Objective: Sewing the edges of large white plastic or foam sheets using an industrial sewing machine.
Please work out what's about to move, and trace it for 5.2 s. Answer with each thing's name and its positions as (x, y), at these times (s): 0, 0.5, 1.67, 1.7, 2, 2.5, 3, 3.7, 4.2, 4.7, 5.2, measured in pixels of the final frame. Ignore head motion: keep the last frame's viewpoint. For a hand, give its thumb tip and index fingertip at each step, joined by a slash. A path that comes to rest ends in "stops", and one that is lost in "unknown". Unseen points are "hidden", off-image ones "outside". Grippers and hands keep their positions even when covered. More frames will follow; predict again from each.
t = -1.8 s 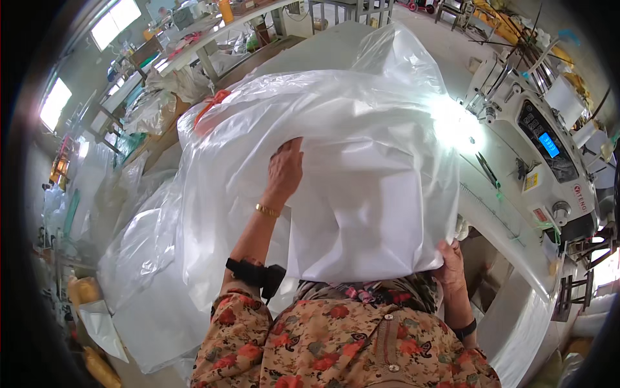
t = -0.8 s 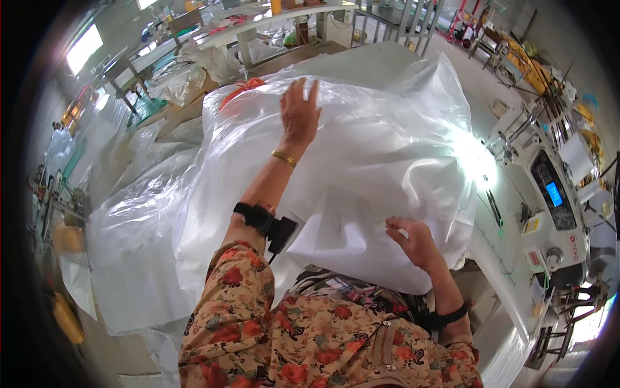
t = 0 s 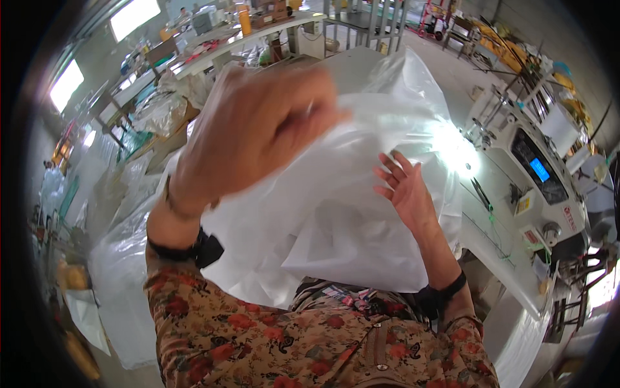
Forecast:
white sheet with clear plastic layer: (334, 189) (335, 196) (349, 180) (348, 180) (349, 177) (350, 173) (351, 169) (340, 174) (342, 171) (341, 172) (352, 182)
black thread snips: (482, 196) (482, 196) (482, 196) (482, 196) (475, 189) (477, 192) (477, 191) (460, 170) (449, 161) (448, 160) (466, 184)
left hand: (335, 112)/(309, 111) (308, 302)/(316, 292) (449, 144)/(445, 135) (451, 144)/(446, 134) (462, 172)/(454, 162) (446, 151)/(446, 154) (445, 149)/(444, 151) (430, 147)/(429, 144) (436, 152)/(435, 150) (435, 150)/(435, 147) (437, 199)/(439, 195)
right hand: (412, 161)/(387, 154) (410, 190)/(387, 181) (443, 207)/(451, 203) (450, 202)/(457, 197) (471, 193)/(481, 182) (479, 201)/(485, 194) (482, 195)/(484, 192) (455, 177)/(463, 169) (448, 164)/(452, 170) (444, 163)/(449, 170) (460, 187)/(465, 178)

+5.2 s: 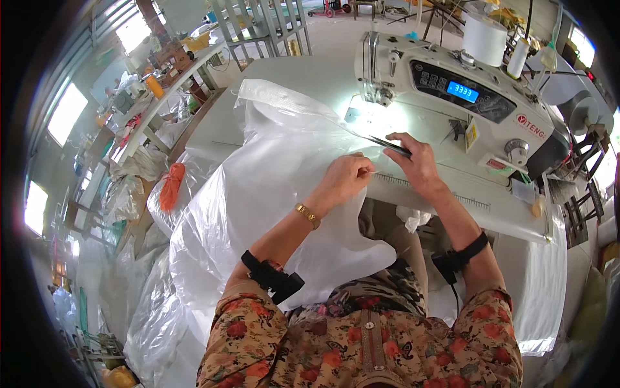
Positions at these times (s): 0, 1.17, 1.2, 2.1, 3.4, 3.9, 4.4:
white sheet with clear plastic layer: (276, 199) (301, 206) (302, 207) (315, 191) stops
black thread snips: (391, 146) (407, 152) stops
left hand: (368, 175)/(369, 171) (388, 177)/(381, 145) (388, 178)/(382, 147) (386, 182)/(377, 147) (385, 184)/(379, 150) unknown
right hand: (388, 153)/(390, 140) (408, 158)/(413, 149) (409, 160)/(415, 151) (407, 157)/(410, 146) stops

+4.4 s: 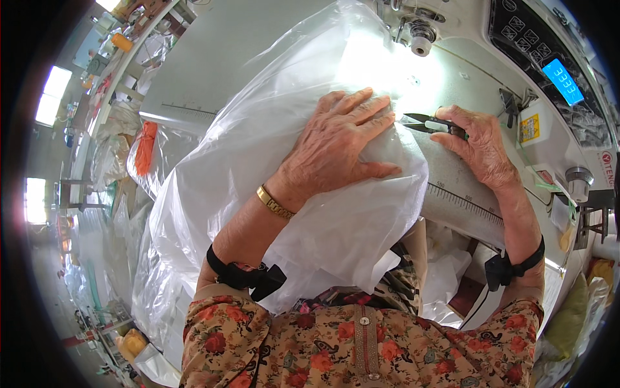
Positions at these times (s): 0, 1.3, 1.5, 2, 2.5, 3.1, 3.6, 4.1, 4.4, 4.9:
left hand: (393, 171)/(391, 114) (388, 173)/(394, 138) stops
right hand: (433, 139)/(439, 116) (434, 141)/(440, 116) (434, 146)/(438, 118) (433, 149)/(439, 120) (428, 142)/(436, 120) (434, 150)/(441, 125) (436, 151)/(444, 122) (434, 151)/(442, 123) (432, 152)/(439, 124) (425, 145)/(435, 120)

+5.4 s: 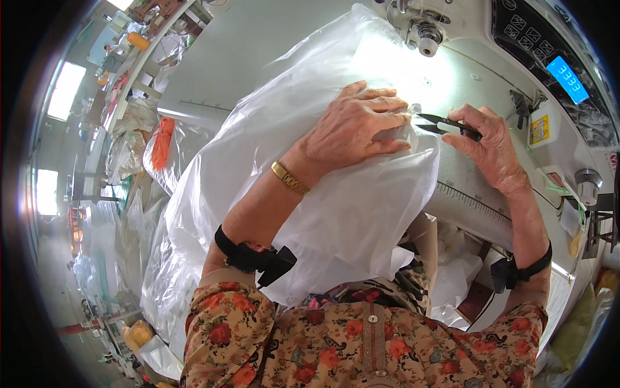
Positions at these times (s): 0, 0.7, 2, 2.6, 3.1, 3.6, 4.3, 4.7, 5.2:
left hand: (405, 148)/(406, 119) (391, 151)/(409, 133) (398, 154)/(409, 133) stops

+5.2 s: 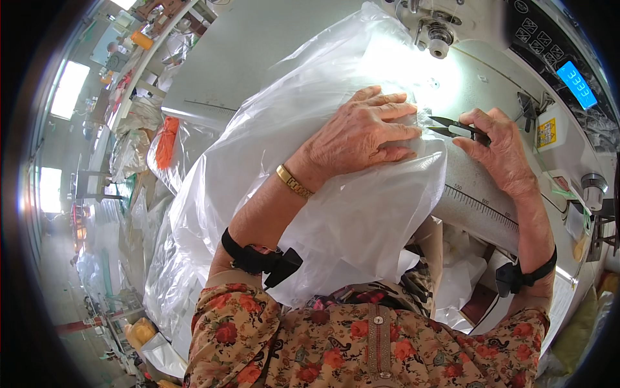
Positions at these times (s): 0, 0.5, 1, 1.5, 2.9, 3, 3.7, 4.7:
white sheet with clear plastic layer: (302, 175) (302, 175) (302, 175) hidden (297, 171) (297, 169) (290, 179) (277, 209)
right hand: (453, 145)/(462, 121) (453, 146)/(462, 121) (454, 148)/(461, 123) (451, 147)/(459, 122) (434, 123)/(419, 109) (435, 123)/(420, 110) (432, 121)/(435, 115) (441, 147)/(446, 135)

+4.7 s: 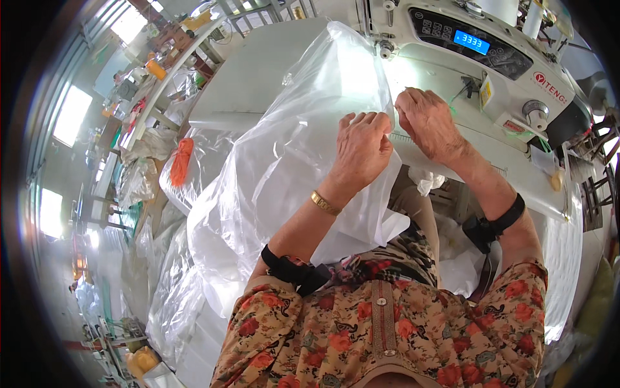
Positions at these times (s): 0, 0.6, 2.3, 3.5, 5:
white sheet with clear plastic layer: (295, 170) (287, 182) (298, 168) (322, 157) (295, 177)
left hand: (382, 135)/(384, 130) (379, 144)/(376, 137) (361, 95)/(359, 88) (363, 90)/(357, 85) (332, 233)/(329, 220)
right hand: (403, 116)/(402, 105) (387, 142)/(395, 137) (378, 121)/(377, 105) (376, 107)/(378, 99) (388, 199)/(394, 196)

